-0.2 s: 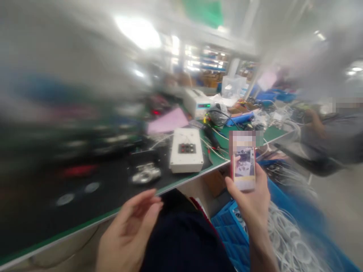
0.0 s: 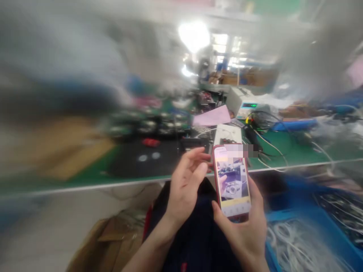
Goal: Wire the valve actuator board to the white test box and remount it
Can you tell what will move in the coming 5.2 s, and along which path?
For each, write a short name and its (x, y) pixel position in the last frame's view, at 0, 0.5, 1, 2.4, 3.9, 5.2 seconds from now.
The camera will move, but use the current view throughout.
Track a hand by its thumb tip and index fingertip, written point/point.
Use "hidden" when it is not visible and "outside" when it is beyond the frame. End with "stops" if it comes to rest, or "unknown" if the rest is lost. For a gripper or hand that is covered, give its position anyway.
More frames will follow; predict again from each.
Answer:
smartphone in red case: (232, 184) (209, 191) (211, 188) (211, 183) (211, 190) (211, 191)
left hand: (204, 163)/(204, 151) (192, 166)/(195, 156) (193, 168)/(195, 152) (196, 176)/(204, 169) (205, 196)/(202, 175) (202, 194)/(202, 177)
right hand: (216, 200)/(247, 177) (197, 211)/(227, 184) (199, 211)/(228, 183) (211, 211)/(224, 179) (226, 190)/(220, 173) (225, 191)/(219, 174)

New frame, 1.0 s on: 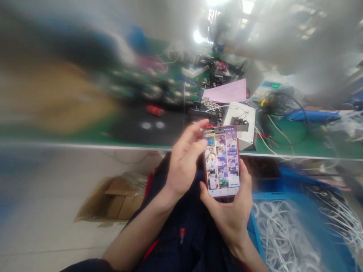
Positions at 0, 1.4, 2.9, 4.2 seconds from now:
left hand: (207, 140)/(209, 122) (206, 149)/(214, 144) (213, 169)/(211, 150) (211, 167)/(211, 152)
right hand: (204, 182)/(240, 161) (218, 183)/(234, 157) (235, 167)/(229, 151) (234, 168)/(229, 151)

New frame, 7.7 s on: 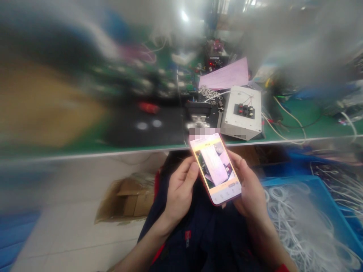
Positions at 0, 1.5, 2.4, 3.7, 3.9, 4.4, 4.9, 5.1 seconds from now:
smartphone in red case: (215, 167) (211, 164) (212, 163) (214, 163) (214, 163) (211, 163) (209, 162) (205, 162)
left hand: (198, 163)/(202, 156) (198, 172)/(194, 158) (200, 175)/(194, 158) (203, 179)/(196, 160) (202, 178)/(196, 160) (200, 176)/(195, 161) (196, 170)/(194, 159) (189, 159)/(192, 151)
right hand: (239, 160)/(221, 150) (243, 155)/(227, 151) (244, 156)/(230, 152) (225, 165)/(232, 153) (222, 167)/(232, 153) (218, 178)/(230, 151) (224, 170)/(226, 154) (225, 170)/(218, 160)

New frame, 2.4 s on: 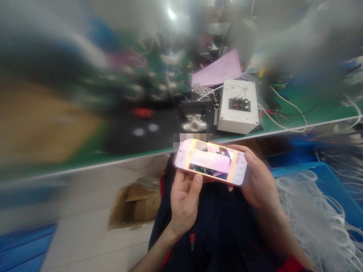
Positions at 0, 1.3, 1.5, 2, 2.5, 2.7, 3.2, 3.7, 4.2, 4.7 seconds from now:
smartphone in red case: (210, 162) (212, 162) (212, 162) (209, 161) (207, 161) (203, 162) stops
left hand: (199, 175)/(193, 158) (203, 178)/(194, 160) (202, 178)/(194, 160) (200, 176)/(194, 161) (195, 170)/(193, 160) (187, 161)/(190, 152) (185, 157)/(192, 149) stops
right hand: (242, 151)/(228, 148) (223, 162)/(231, 149) (221, 165)/(230, 149) (217, 176)/(228, 148) (223, 168)/(225, 151) (224, 168)/(217, 158) (210, 186)/(210, 166) (210, 185)/(210, 166) (211, 182)/(211, 167) (212, 182)/(210, 166)

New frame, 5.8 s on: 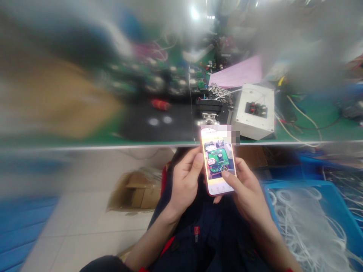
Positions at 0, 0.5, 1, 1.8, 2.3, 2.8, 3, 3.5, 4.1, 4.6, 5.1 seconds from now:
right hand: (223, 171)/(222, 165) (229, 167)/(223, 164) (229, 166)/(224, 164) (229, 166)/(224, 166) (220, 173)/(223, 165) (222, 171)/(223, 166) (222, 171)/(223, 165) (220, 172)/(222, 165) (223, 171)/(224, 165) (227, 168)/(223, 163) (222, 170)/(223, 165)

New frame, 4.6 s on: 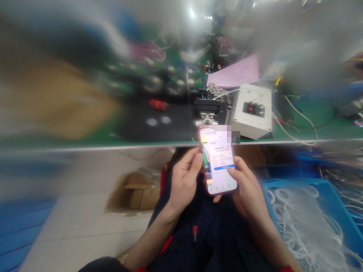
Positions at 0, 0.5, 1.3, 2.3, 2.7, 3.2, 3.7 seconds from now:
right hand: (225, 167)/(222, 163) (220, 169)/(221, 164) (218, 171)/(221, 163) (219, 170)/(222, 165) (219, 171)/(222, 163) (221, 170)/(221, 162) (227, 164)/(221, 161)

